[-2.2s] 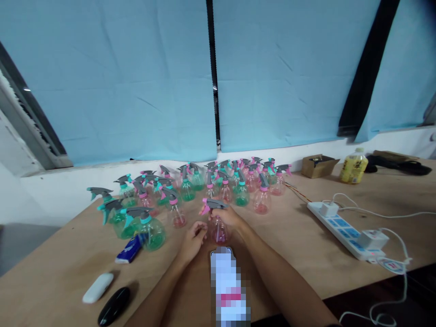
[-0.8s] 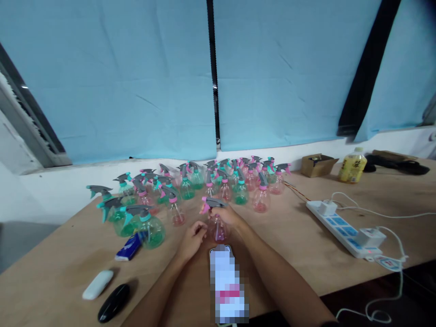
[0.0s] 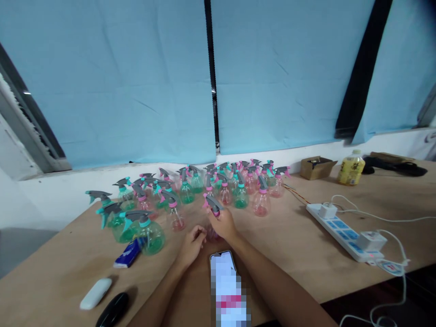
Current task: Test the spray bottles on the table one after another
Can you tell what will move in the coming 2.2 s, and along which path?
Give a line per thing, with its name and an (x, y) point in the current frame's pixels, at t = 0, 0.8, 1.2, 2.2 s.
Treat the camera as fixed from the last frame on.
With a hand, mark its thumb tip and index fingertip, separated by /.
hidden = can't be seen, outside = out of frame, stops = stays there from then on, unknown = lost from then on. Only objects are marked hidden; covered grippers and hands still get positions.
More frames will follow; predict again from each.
pink spray bottle with grey trigger head: (215, 220) (202, 210) (196, 208) (191, 204)
left hand: (206, 232)/(206, 236) (208, 230)/(208, 227) (206, 228)/(203, 219) (202, 225)/(197, 215)
right hand: (210, 211)/(208, 206) (204, 220)/(206, 202) (205, 221)/(204, 207) (206, 201)/(205, 191)

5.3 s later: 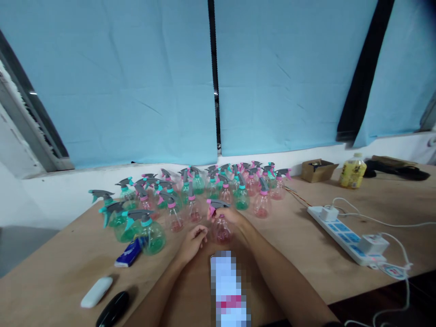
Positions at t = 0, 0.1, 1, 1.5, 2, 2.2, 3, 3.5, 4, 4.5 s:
pink spray bottle with grey trigger head: (221, 223) (221, 221) (219, 212) (217, 209) (212, 204) (211, 202) stops

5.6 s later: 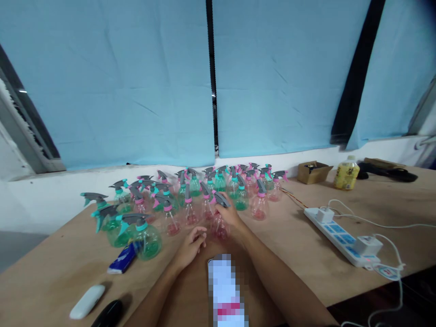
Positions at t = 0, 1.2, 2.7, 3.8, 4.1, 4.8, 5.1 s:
pink spray bottle with grey trigger head: (220, 219) (222, 226) (221, 220) (225, 204) (225, 202) (225, 198) (225, 198)
left hand: (206, 234)/(207, 232) (207, 235)/(209, 236) (208, 236)/(210, 239) stops
right hand: (217, 206)/(216, 201) (215, 215)/(214, 216) (215, 208)/(214, 207) (222, 206)/(230, 197) (223, 208)/(230, 196) (231, 207)/(236, 195) (236, 202)/(241, 190)

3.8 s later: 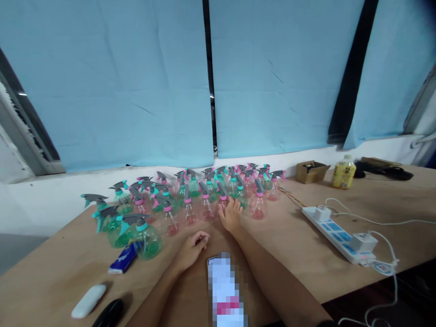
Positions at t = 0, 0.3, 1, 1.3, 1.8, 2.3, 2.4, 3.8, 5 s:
green spray bottle with grey trigger head: (240, 194) (240, 194) (240, 194) (241, 193) (241, 197) (236, 205) (230, 213) (218, 228) (218, 228)
right hand: (221, 206)/(229, 197) (222, 208)/(228, 196) (230, 207)/(235, 195) (234, 202)/(239, 190) (235, 201)/(237, 194) (231, 204)/(242, 193) (226, 204)/(234, 193) (212, 220)/(209, 219) (213, 221)/(208, 219)

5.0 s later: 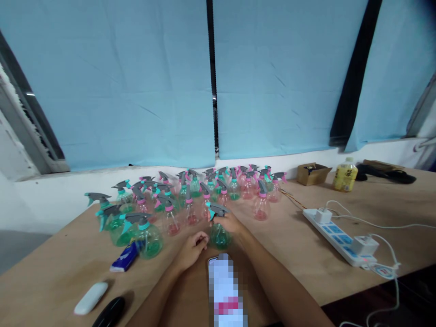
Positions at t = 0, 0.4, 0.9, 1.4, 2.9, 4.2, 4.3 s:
green spray bottle with grey trigger head: (219, 228) (229, 218) (240, 204) (239, 200) stops
pink spray bottle with grey trigger head: (262, 203) (262, 203) (262, 203) (262, 203) hidden (231, 214) (230, 215)
right hand: (214, 221)/(209, 219) (224, 208)/(223, 205) (238, 201)/(244, 193) (240, 202)/(244, 191) unknown

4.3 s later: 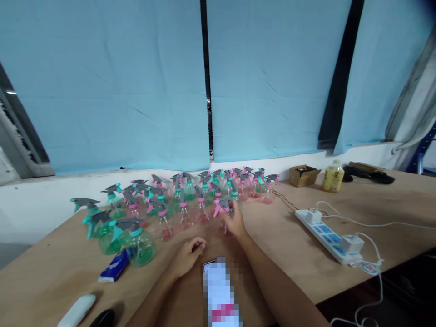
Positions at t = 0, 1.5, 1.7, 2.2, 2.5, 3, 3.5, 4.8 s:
pink spray bottle with grey trigger head: (225, 218) (224, 231) (224, 232) (224, 230) (224, 230) (224, 228) hidden (250, 205)
left hand: (204, 244)/(206, 248) (205, 244)/(206, 249) (204, 244)/(206, 249) (205, 244)/(207, 248) (205, 245)/(208, 248) (206, 244)/(208, 248) (205, 243)/(207, 248) (148, 229)/(112, 227)
right hand: (223, 211)/(226, 200) (218, 219)/(217, 221) (219, 220)/(216, 221) (218, 220)/(217, 220) stops

